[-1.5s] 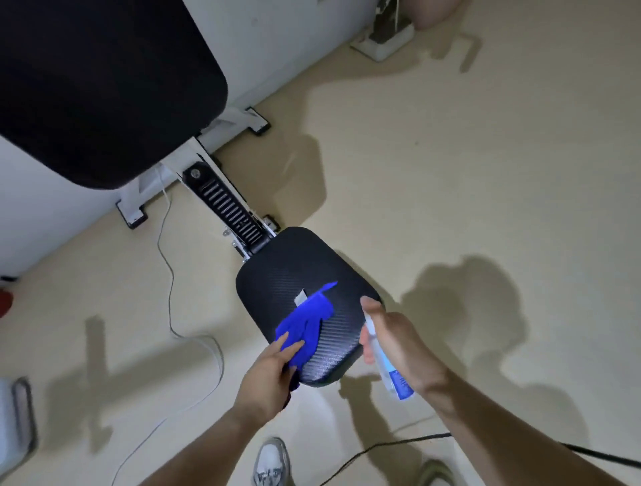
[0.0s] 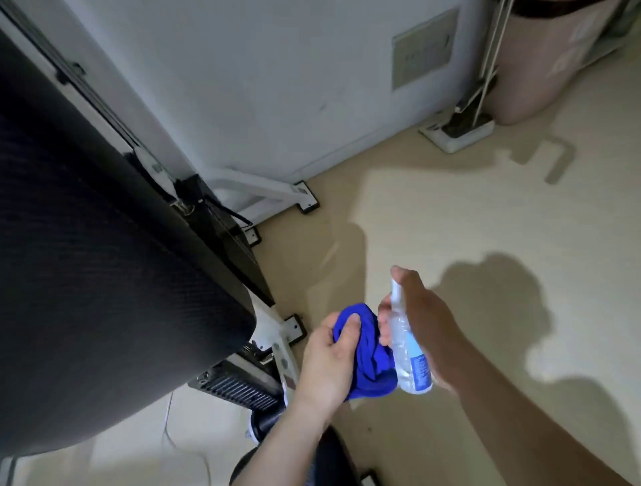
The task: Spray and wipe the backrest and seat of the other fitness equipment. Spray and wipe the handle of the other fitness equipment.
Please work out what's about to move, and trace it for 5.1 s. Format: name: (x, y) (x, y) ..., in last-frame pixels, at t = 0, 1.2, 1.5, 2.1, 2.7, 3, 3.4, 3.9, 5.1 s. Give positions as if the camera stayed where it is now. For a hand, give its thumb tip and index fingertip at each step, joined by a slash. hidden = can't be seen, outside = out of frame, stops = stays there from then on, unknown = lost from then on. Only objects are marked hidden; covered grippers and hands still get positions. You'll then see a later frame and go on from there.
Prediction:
blue towel: (367, 353) hidden hidden hidden hidden hidden outside hidden hidden
small clear spray bottle with blue label: (409, 346) hidden hidden hidden hidden hidden outside hidden hidden

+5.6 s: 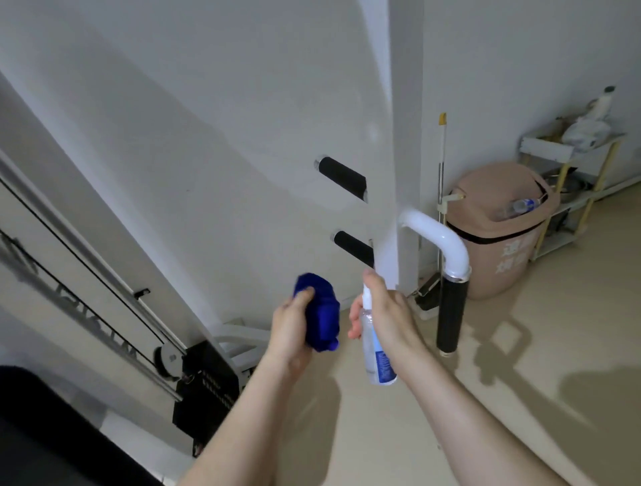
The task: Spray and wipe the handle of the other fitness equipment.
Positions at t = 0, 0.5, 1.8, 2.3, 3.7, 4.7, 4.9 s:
blue towel: (319, 312) (299, 263) (355, 262) (365, 247) (326, 221) (303, 163) (295, 162)
small clear spray bottle with blue label: (377, 343) hidden (370, 264) (381, 305) (404, 303) hidden hidden
left hand: (315, 291)/(321, 299) (286, 252)/(297, 247) (362, 222)/(356, 231) (343, 223)/(356, 240) (316, 183)/(312, 185) (283, 136)/(290, 130) (272, 133)/(279, 127)
right hand: (365, 271)/(356, 319) (360, 249)/(354, 283) (357, 248)/(370, 286) (372, 248)/(368, 283) (403, 249)/(393, 283) (335, 179)/(333, 211) (338, 179)/(331, 214)

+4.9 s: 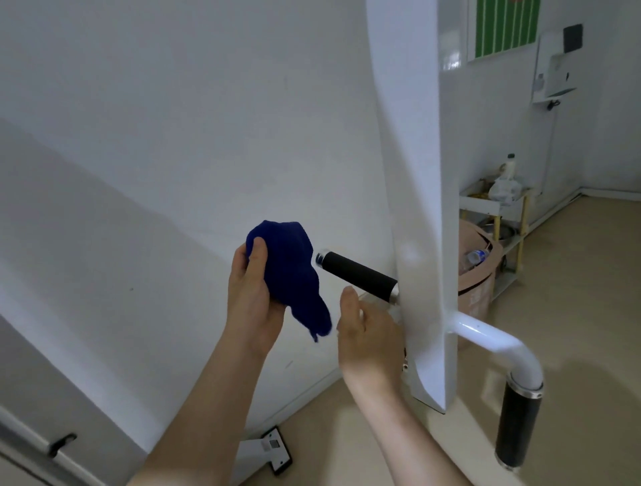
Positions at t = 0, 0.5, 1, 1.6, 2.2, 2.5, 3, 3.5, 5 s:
blue towel: (292, 271) (300, 267) (356, 306) (344, 281) (373, 274) (373, 295) (321, 279) (361, 299) (393, 331)
small clear spray bottle with blue label: hidden hidden (387, 413) (373, 394) (376, 403) (382, 406) (355, 362) (379, 317) (488, 406)
left hand: (263, 242)/(268, 232) (274, 213)/(276, 204) (379, 264)/(375, 275) (334, 251)/(335, 245) (366, 262)/(374, 266) (352, 297)/(374, 275) (315, 187)/(318, 190) (387, 255)/(381, 280) (385, 337)/(392, 328)
right hand: (351, 289)/(350, 334) (347, 281)/(346, 320) (366, 311)/(372, 358) (342, 345)/(354, 346) (348, 354)/(357, 307) (356, 363)/(368, 305) (339, 316)/(346, 338) (374, 305)/(371, 334) (452, 356)/(456, 289)

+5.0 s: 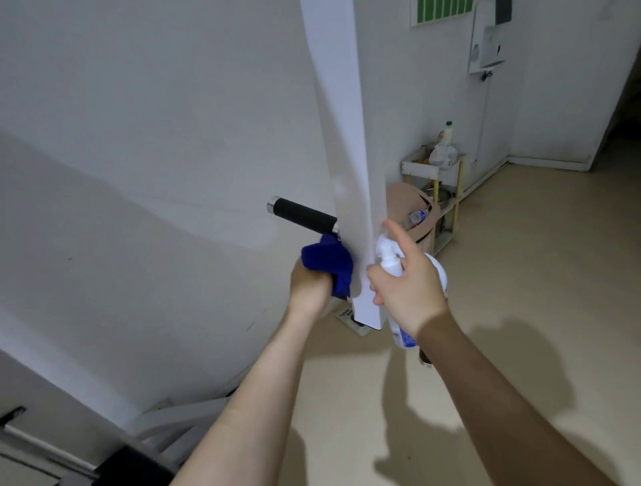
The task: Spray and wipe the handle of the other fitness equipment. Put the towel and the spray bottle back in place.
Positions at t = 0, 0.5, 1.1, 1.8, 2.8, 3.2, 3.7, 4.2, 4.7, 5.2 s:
blue towel: (332, 262) (417, 326) (405, 413) outside outside hidden hidden hidden hidden hidden
small clear spray bottle with blue label: (397, 301) (456, 351) (500, 394) hidden hidden hidden hidden hidden hidden hidden
left hand: (325, 268)/(330, 258) (425, 295)/(411, 289) (421, 401)/(418, 398) unknown
right hand: (373, 268)/(376, 214) (433, 308)/(420, 299) (464, 355)/(446, 323) unknown

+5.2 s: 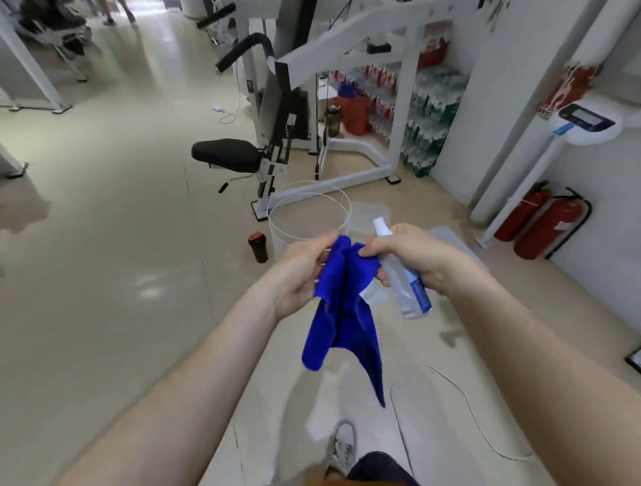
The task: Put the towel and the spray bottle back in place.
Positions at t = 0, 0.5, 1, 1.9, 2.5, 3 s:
blue towel: (343, 306) (329, 234) (316, 201) (333, 240) stops
small clear spray bottle with blue label: (403, 277) (361, 177) (337, 144) (349, 169) (365, 183) (369, 204)
left hand: (342, 241)/(349, 254) (318, 171)/(339, 159) (299, 150)/(307, 144) (352, 175)/(350, 167) (368, 184)/(368, 184) (367, 201)/(368, 202)
right hand: (363, 258)/(371, 262) (339, 168)/(337, 162) (330, 146)/(329, 150) (345, 158)/(341, 161) (364, 180)/(364, 177) (375, 218)/(373, 214)

